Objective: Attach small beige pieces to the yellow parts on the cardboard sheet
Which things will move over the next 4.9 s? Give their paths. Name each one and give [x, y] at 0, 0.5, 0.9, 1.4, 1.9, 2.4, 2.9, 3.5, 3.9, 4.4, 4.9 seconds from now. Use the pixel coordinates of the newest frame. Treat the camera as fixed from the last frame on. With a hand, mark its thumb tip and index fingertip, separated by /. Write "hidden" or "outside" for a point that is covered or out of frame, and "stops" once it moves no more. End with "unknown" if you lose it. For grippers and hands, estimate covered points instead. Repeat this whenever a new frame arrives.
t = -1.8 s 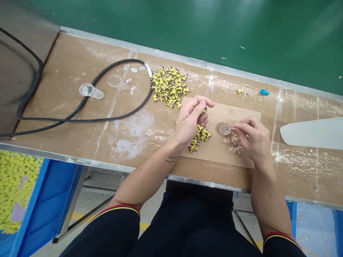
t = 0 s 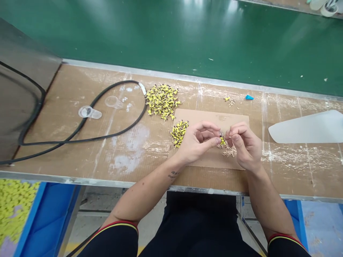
left hand: [225, 142]/[218, 133] [225, 141]/[217, 130] [226, 141]/[218, 131] [219, 141]/[221, 138] [222, 138]/[213, 127] [220, 140]/[214, 129] [221, 139]/[214, 127] [223, 141]/[213, 126] [223, 141]/[211, 126] [223, 141]/[213, 127] [220, 142]/[217, 133]
right hand: [230, 136]/[227, 141] [224, 138]/[223, 142] [224, 137]/[222, 141] [223, 137]/[222, 140] [223, 135]/[221, 139] [221, 137]/[221, 141] [222, 137]/[220, 141] [222, 138]/[218, 140] [222, 138]/[220, 142] [223, 138]/[221, 143] [222, 139]/[223, 146]

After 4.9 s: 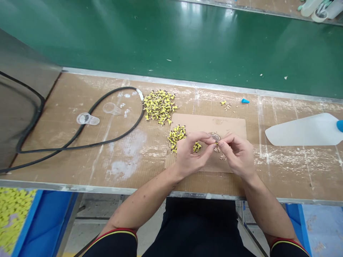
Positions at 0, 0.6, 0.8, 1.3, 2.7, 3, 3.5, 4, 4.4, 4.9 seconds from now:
small yellow and black part: [217, 142] [217, 142] [214, 139] [184, 114] hidden hidden hidden hidden hidden hidden
small yellow and black part: hidden hidden hidden hidden hidden hidden [198, 128] [203, 130] [204, 130] [207, 134]
left hand: [216, 146]/[212, 137] [218, 143]/[208, 132] [215, 140]/[207, 128] [181, 116]/[184, 113] [199, 147]/[198, 147] [203, 141]/[200, 142] [202, 128]/[190, 121] [209, 133]/[205, 127] [208, 132]/[205, 127] [214, 137]/[217, 135]
right hand: [218, 142]/[219, 149] [222, 142]/[219, 145] [233, 138]/[231, 133] [249, 134]/[254, 126] [230, 140]/[227, 144] [227, 140]/[225, 144] [227, 140]/[223, 144] [231, 138]/[227, 142] [233, 139]/[226, 142] [227, 146]/[228, 146]

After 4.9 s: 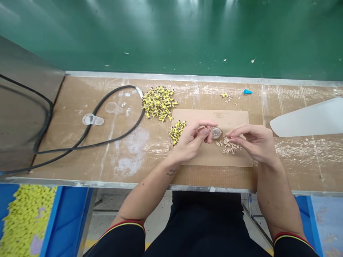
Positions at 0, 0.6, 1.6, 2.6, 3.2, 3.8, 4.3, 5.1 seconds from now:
small yellow and black part: [207, 128] [206, 136] [196, 121] [200, 119] [220, 138] stops
tiny beige piece: [229, 138] [222, 139] [224, 130] [221, 131] [224, 136] [223, 138] hidden hidden
left hand: [214, 131]/[217, 128] [222, 143]/[223, 139] [199, 125]/[201, 118] [208, 124]/[202, 119] [224, 140]/[216, 138] [223, 142]/[217, 133] [223, 142]/[217, 133] [220, 141]/[217, 133]
right hand: [228, 139]/[229, 140] [224, 142]/[222, 141] [226, 132]/[223, 135] [225, 133]/[222, 136] [225, 137]/[225, 141] [223, 140]/[223, 143] [223, 139]/[222, 142] [220, 139]/[222, 143]

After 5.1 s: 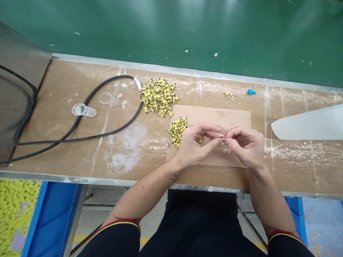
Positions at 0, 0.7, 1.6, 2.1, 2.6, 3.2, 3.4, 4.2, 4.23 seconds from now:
small yellow and black part: [223, 138] [222, 141] [225, 141] [225, 144] [225, 146] [225, 148] [226, 149] [152, 95] [155, 97]
left hand: [224, 141]/[221, 133] [220, 141]/[224, 141] [222, 146]/[219, 137] [222, 148]/[221, 141] [222, 149]/[222, 145] [225, 155]/[229, 147] [225, 155]/[231, 148] [154, 97]/[154, 94] [154, 98]/[154, 95]
right hand: [223, 139]/[225, 144] [224, 141]/[225, 145] [225, 144]/[226, 147] [223, 146]/[228, 152] [225, 149]/[227, 150] [224, 152]/[229, 155] [224, 153]/[229, 156] [241, 133]/[244, 132] [241, 133]/[244, 133]

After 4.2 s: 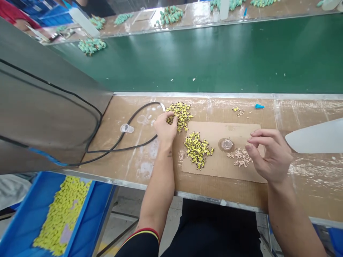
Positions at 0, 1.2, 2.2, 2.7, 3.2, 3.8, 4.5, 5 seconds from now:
tiny beige piece: hidden hidden [254, 130] [242, 139] [229, 146] [231, 146] [231, 140] [235, 140]
left hand: [175, 116]/[174, 113] [213, 150]/[213, 151] [212, 135]/[219, 132] [219, 140]/[221, 137] [232, 149]/[230, 151] [233, 149]/[229, 152] [210, 125]/[211, 123] [215, 130]/[207, 132]
right hand: [248, 143]/[249, 143] [247, 139]/[244, 142] [255, 133]/[250, 131] [245, 138]/[243, 138] [231, 149]/[226, 148] [233, 146]/[229, 148] [233, 142]/[230, 143] [237, 140]/[235, 143]

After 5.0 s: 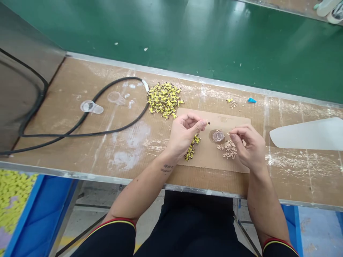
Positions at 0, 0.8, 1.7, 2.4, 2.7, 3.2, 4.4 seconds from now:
small yellow and black part: [207, 123] [225, 135] [226, 143] [225, 142] [226, 143] [226, 144] [225, 146]
left hand: [212, 121]/[201, 122] [226, 140]/[221, 135] [231, 146]/[221, 144] [229, 146]/[220, 144] [230, 147]/[224, 146] [226, 147]/[224, 149] [221, 150]/[224, 137]
right hand: [231, 133]/[228, 136] [232, 139]/[230, 141] [228, 142]/[227, 145] [225, 141]/[226, 144] [227, 142]/[228, 148] [225, 145]/[229, 150] [225, 147]/[227, 152]

